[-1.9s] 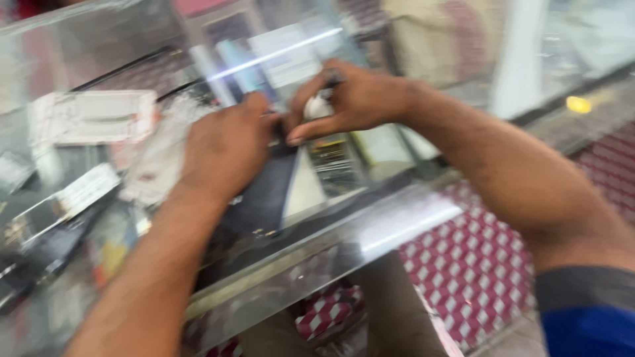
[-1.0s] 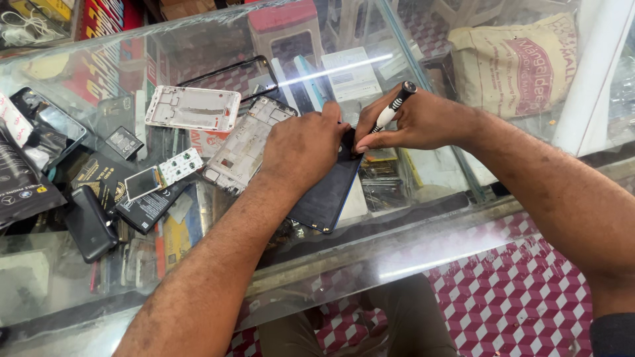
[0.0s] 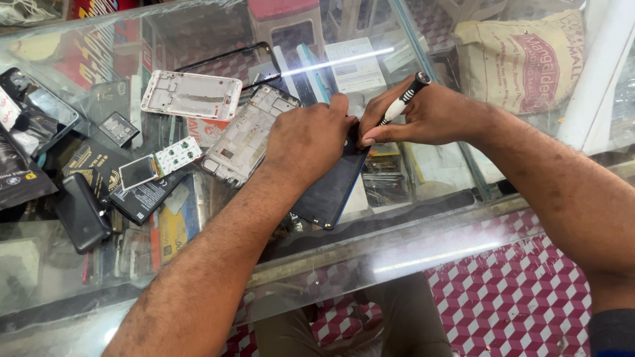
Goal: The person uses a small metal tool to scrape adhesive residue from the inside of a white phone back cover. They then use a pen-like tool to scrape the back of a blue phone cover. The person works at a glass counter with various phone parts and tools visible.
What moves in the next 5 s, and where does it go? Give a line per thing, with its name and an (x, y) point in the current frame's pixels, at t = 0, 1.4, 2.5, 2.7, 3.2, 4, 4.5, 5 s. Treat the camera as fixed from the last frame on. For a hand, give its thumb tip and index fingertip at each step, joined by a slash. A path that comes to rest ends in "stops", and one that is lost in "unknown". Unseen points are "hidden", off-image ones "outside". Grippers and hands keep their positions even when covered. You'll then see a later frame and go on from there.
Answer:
right hand: (375, 142)/(381, 139) (372, 148)/(369, 145) (364, 142)/(365, 139) (362, 141)/(360, 138) (366, 148)/(367, 146) (364, 142)/(362, 142) (368, 141)/(366, 140) (367, 135)/(363, 133)

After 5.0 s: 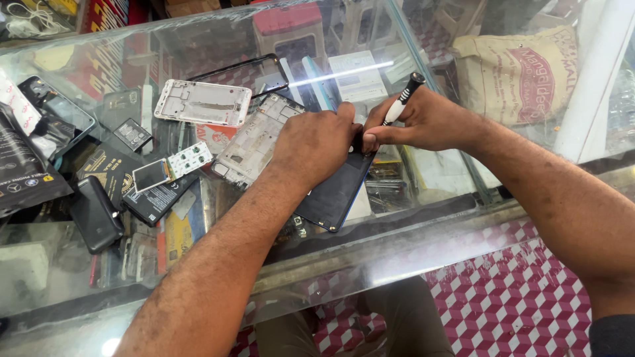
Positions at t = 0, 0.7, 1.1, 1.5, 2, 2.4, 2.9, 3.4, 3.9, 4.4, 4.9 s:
black and white precision screwdriver: (394, 111) (390, 118) (392, 116) (392, 120) (398, 108) (407, 99) (401, 98) (412, 81) (414, 81) (414, 79) (410, 83)
left hand: (357, 128)/(338, 125) (359, 130)/(340, 126) (356, 129)/(338, 127) (357, 129)/(338, 126) (356, 129)/(340, 126) (361, 131)/(338, 122) (362, 132)/(338, 126) (377, 139)/(352, 116) (372, 130)/(353, 120) (316, 97)/(305, 96) (243, 77)/(246, 76)
right hand: (370, 140)/(367, 139) (372, 154)/(372, 152) (372, 149)/(369, 145) (371, 155)/(371, 151) (376, 142)/(370, 139) (379, 129)/(376, 129) (371, 115)/(376, 118) (378, 91)/(376, 107) (380, 92)/(376, 104) (384, 84)/(383, 99) (377, 91)/(381, 105)

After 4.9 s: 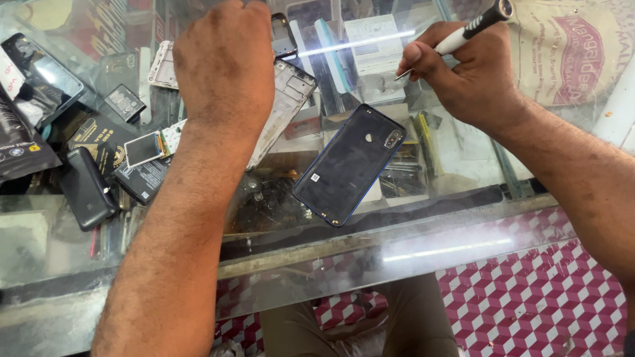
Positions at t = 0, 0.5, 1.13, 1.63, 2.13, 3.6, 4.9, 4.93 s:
black and white precision screwdriver: (450, 42) (452, 35) (450, 44) (455, 46) (451, 49) hidden (374, 85) (360, 89)
left hand: (248, 30)/(251, 28) (213, 10)/(218, 9) (214, 11)/(212, 8) (477, 167)/(487, 158) (462, 312)/(473, 307) (354, 248)/(346, 237) (519, 211)/(462, 208) (521, 218)/(459, 215)
right hand: (408, 52)/(411, 69) (409, 46)/(412, 69) (411, 54)/(412, 71) (416, 55)/(407, 62) (435, 59)/(433, 74) (454, 67)/(444, 69) (370, 88)/(328, 56) (362, 87)/(315, 58)

